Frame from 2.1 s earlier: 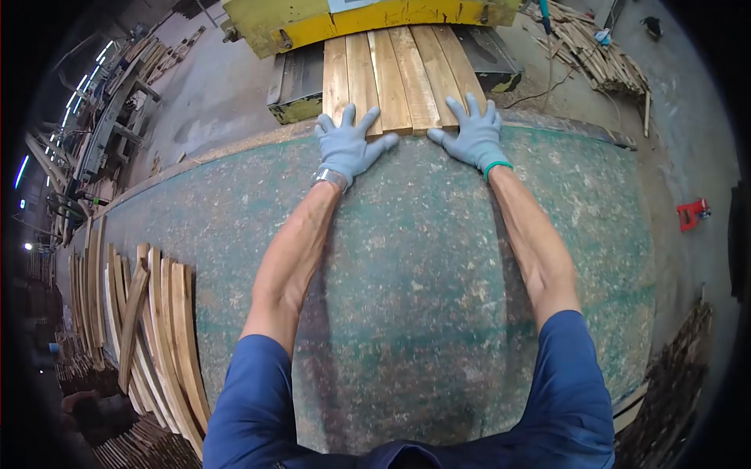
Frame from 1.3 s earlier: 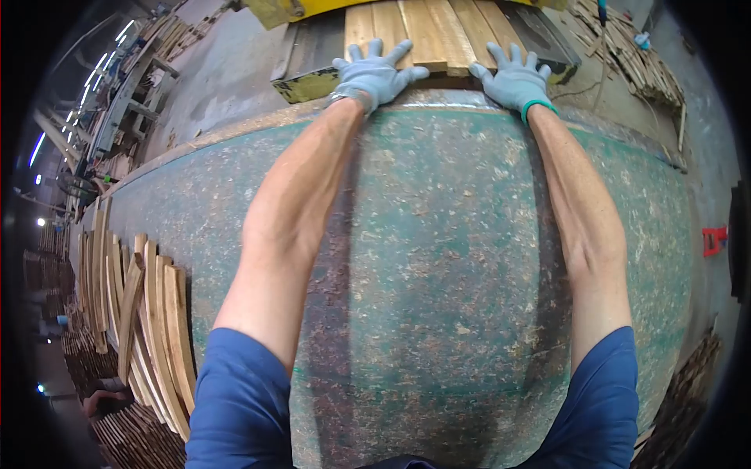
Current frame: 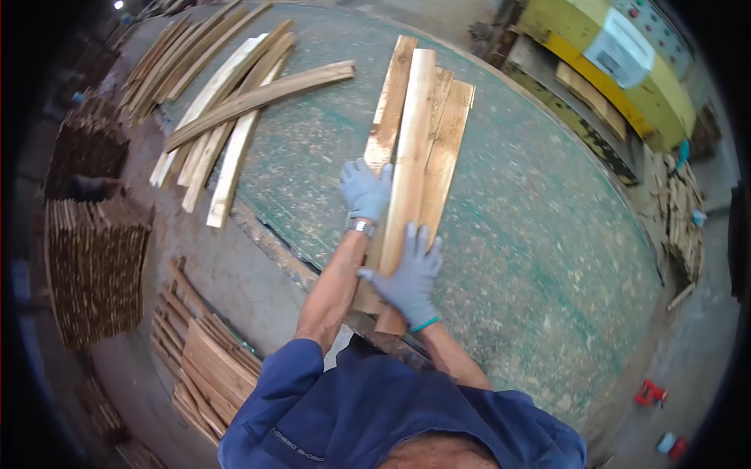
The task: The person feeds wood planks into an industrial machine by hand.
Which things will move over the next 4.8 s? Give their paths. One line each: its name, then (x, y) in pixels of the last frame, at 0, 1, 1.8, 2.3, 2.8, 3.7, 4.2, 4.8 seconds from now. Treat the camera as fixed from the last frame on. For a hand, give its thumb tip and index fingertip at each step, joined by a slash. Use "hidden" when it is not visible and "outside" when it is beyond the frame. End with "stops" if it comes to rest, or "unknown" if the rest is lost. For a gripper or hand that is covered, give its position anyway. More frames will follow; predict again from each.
pale wood plank: (410, 176) (574, 251) (546, 263) (543, 265) (548, 265) (556, 270) (592, 263) (617, 208)
reddish wood plank: (383, 135) (496, 198) (496, 198) (496, 198) (496, 198) (496, 198) (530, 210) (561, 172)
tan wood plank: (437, 123) (501, 242) (501, 242) (501, 242) (501, 242) (501, 242) (544, 235) (574, 189)
golden wood plank: (442, 176) (520, 261) (520, 261) (520, 261) (520, 261) (518, 258) (558, 248) (588, 201)
grey-brown wood plank: (256, 100) (266, 100) (476, 186) (476, 186) (476, 186) (476, 186) (515, 199) (551, 158)
light brown wood plank: (237, 147) (237, 147) (237, 147) (267, 136) (337, 159) (447, 144) (520, 188) (558, 145)
left hand: (388, 167)/(362, 165) (253, 118)/(253, 95) (417, 168)/(412, 136) (276, 171)/(253, 166) (330, 196)/(352, 202) (445, 160)/(429, 136) (497, 192)/(491, 159) (510, 254)/(526, 217)
right hand: (363, 270)/(409, 225) (520, 338)/(544, 328) (492, 330)/(517, 321) (493, 329)/(519, 321) (493, 328)/(518, 321) (432, 353)/(479, 335) (483, 334)/(528, 311) (527, 271)/(559, 248)

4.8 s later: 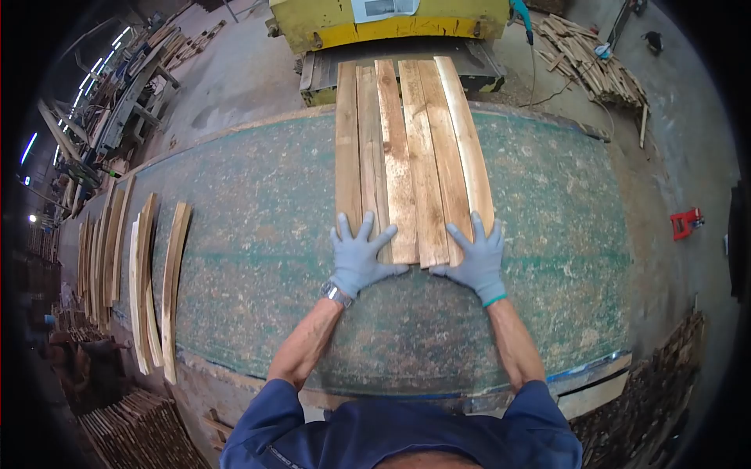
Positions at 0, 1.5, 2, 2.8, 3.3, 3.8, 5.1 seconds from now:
pale wood plank: (467, 143) (431, 64) (427, 55) hidden hidden hidden hidden
reddish wood plank: (395, 158) (386, 72) (378, 59) hidden hidden hidden hidden
tan wood plank: (420, 162) (403, 72) (395, 58) hidden hidden hidden hidden
golden wood plank: (445, 158) (419, 69) (412, 56) hidden hidden hidden hidden
grey-brown wood plank: (371, 158) (369, 69) (361, 60) hidden hidden hidden hidden
light brown wood plank: (347, 152) (354, 70) (346, 62) hidden hidden hidden hidden
cream wood plank: (137, 293) (137, 293) (137, 293) (134, 294) (146, 298) (218, 265) (257, 272)
rough-sawn wood plank: hidden hidden hidden (137, 274) (140, 280) (208, 271) (279, 259)
dark-stained wood plank: hidden hidden hidden (136, 283) (133, 288) (182, 289) (271, 313)
brown wood plank: (171, 287) (171, 287) (171, 287) (171, 287) (176, 298) (262, 267) (363, 267)
left hand: (403, 270)/(393, 227) (391, 98)/(379, 74) (346, 164)/(339, 139) (132, 313)/(129, 318) (144, 298)/(141, 302) (227, 265)/(217, 264) (225, 283)/(207, 264)
right hand: (434, 271)/(450, 226) (411, 94)/(424, 72) (372, 195)/(375, 167) (317, 311)/(315, 291) (195, 355)/(185, 329) (239, 335)/(259, 294) (323, 347)/(345, 318)

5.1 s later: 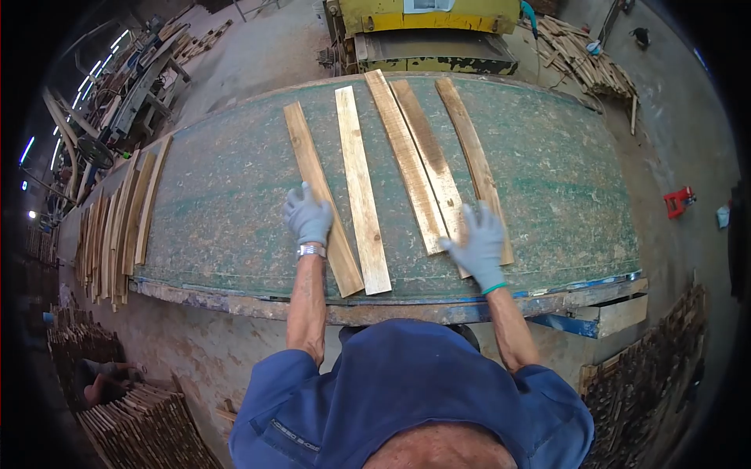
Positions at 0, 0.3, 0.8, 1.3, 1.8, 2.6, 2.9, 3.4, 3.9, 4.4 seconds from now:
tan wood plank: (319, 193) (315, 192) (309, 197) (356, 191) stops
cream wood plank: (360, 188) (358, 184) (351, 192) (380, 189) (385, 191) (385, 184) stops
rough-sawn wood plank: (407, 158) (410, 151) (400, 186) (406, 187) (411, 192) (409, 182) stops
dark-stained wood plank: (438, 170) (438, 170) (438, 170) (432, 183) (437, 187) (434, 179) stops
brown wood plank: (478, 164) (478, 164) (479, 157) (451, 178) (455, 181) (476, 180) (442, 168) (431, 157) (446, 170) (457, 178)
orange-tan wood plank: (149, 199) (149, 199) (149, 199) (149, 199) (149, 199) (149, 199) (149, 199) (153, 195) (227, 204) (301, 197)
left hand: (323, 200)/(301, 184) (385, 218)/(357, 187) (319, 200)/(293, 182) (366, 193)/(352, 175) (371, 196)/(356, 178) (329, 225)/(311, 204) (242, 226)/(222, 212) (152, 242)/(137, 234) (221, 251)/(231, 243) (305, 202)/(285, 191)
right hand: (444, 240)/(466, 206) (434, 232)/(441, 196) (493, 219)/(514, 198) (452, 232)/(464, 214) (458, 263)/(475, 226) (498, 223)/(508, 210) (464, 220)/(466, 207) (466, 245)/(486, 231) (456, 216)/(472, 201) (451, 234)/(469, 208)

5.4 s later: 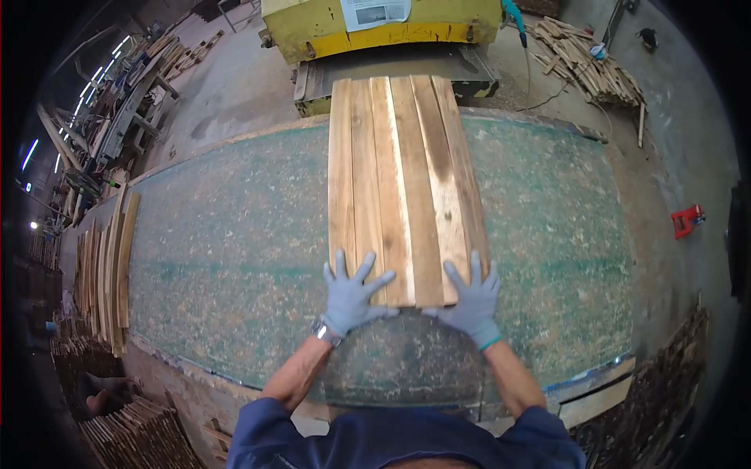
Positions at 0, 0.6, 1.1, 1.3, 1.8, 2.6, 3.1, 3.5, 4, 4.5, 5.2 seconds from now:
tan wood plank: (365, 188) (365, 89) (361, 78) (357, 75) (345, 67) hidden hidden hidden hidden hidden hidden
cream wood plank: (388, 188) (384, 89) (380, 81) (377, 79) (363, 71) hidden hidden hidden hidden hidden hidden
rough-sawn wood plank: (414, 188) (402, 87) (398, 81) (394, 78) (380, 68) hidden hidden hidden hidden hidden hidden
dark-stained wood plank: (440, 182) (419, 83) (415, 79) (408, 74) (395, 64) hidden hidden hidden hidden hidden hidden
brown wood plank: (465, 178) (433, 80) (430, 75) (423, 71) (411, 62) hidden hidden hidden hidden hidden hidden
orange-tan wood plank: (340, 188) (346, 88) (344, 78) (340, 74) (329, 71) hidden hidden hidden hidden hidden hidden
golden wood plank: hidden hidden hidden hidden hidden hidden hidden (117, 279) (134, 268) (188, 259) (163, 274)
tan wood plank: hidden hidden hidden hidden hidden hidden hidden (114, 285) (129, 287) (185, 281) (163, 272)
pale streaked wood plank: hidden hidden hidden hidden hidden hidden (123, 274) (126, 276) (158, 277) (226, 274) (226, 274)
light brown wood plank: hidden hidden hidden hidden hidden hidden (117, 285) (110, 281) (105, 290) (130, 301) (124, 326)
dark brown wood plank: (124, 260) (124, 260) (124, 260) (124, 260) (124, 260) (124, 260) (130, 267) (130, 265) (151, 242) (212, 229) (301, 264)
left hand: (393, 314)/(390, 274) (391, 136)/(377, 108) (385, 121)/(372, 94) (381, 113)/(370, 87) (371, 98)/(356, 76) (129, 348)/(123, 346) (109, 294)/(115, 296) (117, 293)/(122, 297) (143, 283)/(148, 285) (198, 278)/(188, 262) (161, 287)/(164, 268)
right hand: (426, 311)/(447, 265) (417, 125)/(429, 100) (411, 111)/(422, 91) (407, 102)/(416, 83) (379, 99)/(389, 84) (326, 257)/(325, 232) (187, 326)/(186, 308) (125, 316)/(127, 293) (139, 311)/(155, 278) (206, 314)/(219, 292) (294, 341)/(309, 310)

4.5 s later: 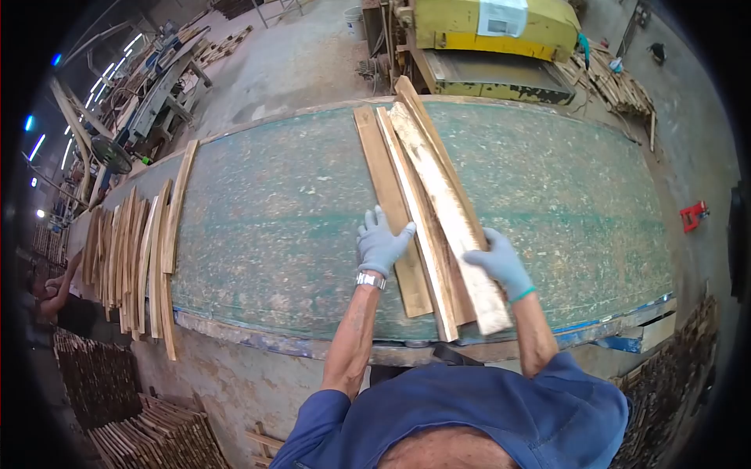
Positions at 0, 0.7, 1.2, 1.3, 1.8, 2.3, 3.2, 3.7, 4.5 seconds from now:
golden wood plank: (388, 205) (364, 218) (358, 235) (358, 235) (358, 235) (376, 210) (478, 204) (485, 178) (500, 77)
tan wood plank: (418, 223) (430, 200) (430, 200) (430, 200) (430, 200) (415, 209) (503, 209) (509, 181) (511, 78)
pale streaked wood plank: (437, 229) (437, 229) (435, 219) (436, 220) (441, 220) (441, 220) (509, 222) (507, 202) (506, 87)
reddish wood plank: hidden (464, 179) (464, 179) (464, 180) (490, 226) (490, 226) (537, 232) (532, 205) (526, 89)
light brown wood plank: (452, 217) (611, 200) (611, 200) (611, 200) (611, 200) (579, 230) (599, 243) (588, 192) (552, 86)
dark brown wood plank: (449, 170) (539, 208) (563, 212) (563, 212) (563, 212) (541, 207) (573, 224) (570, 198) (544, 88)
left hand: (413, 227)/(378, 212) (366, 234)/(356, 214) (466, 258)/(432, 215) (455, 253)/(426, 217) (438, 239)/(431, 219) (380, 214)/(355, 211) (514, 328)/(507, 282) (513, 314)/(510, 277) (519, 128)/(503, 107)
right hand: (466, 255)/(470, 233) (541, 274)/(552, 244) (537, 269)/(555, 237) (478, 270)/(495, 226) (533, 283)/(543, 254) (539, 257)/(552, 233) (535, 337)/(556, 297) (536, 311)/(557, 278) (529, 126)/(537, 106)

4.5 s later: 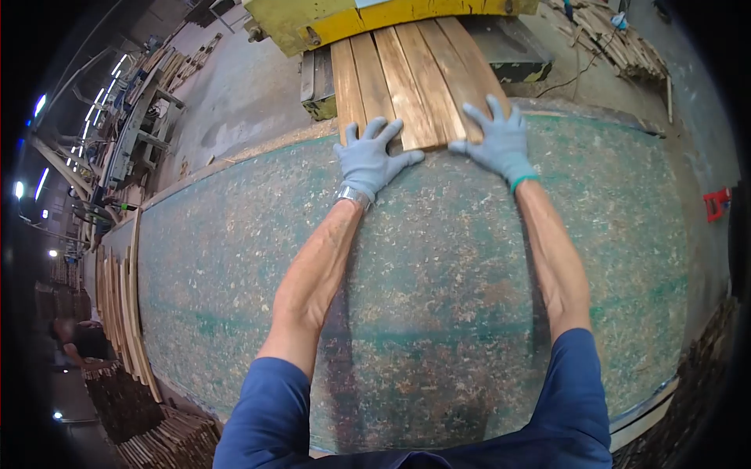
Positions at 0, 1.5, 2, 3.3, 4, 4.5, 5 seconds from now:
golden wood plank: (347, 88) (274, 93) hidden hidden hidden hidden hidden
tan wood plank: hidden hidden (117, 339) (137, 341) (151, 348) (150, 340) (122, 345)
pinkish wood plank: hidden hidden (130, 349) (140, 379) (142, 391) (144, 378) (112, 375)
knotty wood plank: (134, 273) (134, 273) (134, 273) (159, 322) (154, 353) (143, 361) (105, 368)
left hand: (423, 163)/(397, 125) (206, 355)/(196, 346) (124, 353)/(124, 353) (165, 351)/(168, 349) (164, 333)/(160, 329) (163, 338)/(164, 311) (125, 352)/(119, 356)
right hand: (454, 148)/(470, 105) (357, 341)/(358, 309) (242, 346)/(245, 327) (184, 380)/(184, 360) (208, 402)/(209, 378) (211, 406)/(207, 395) (160, 376)/(153, 368)

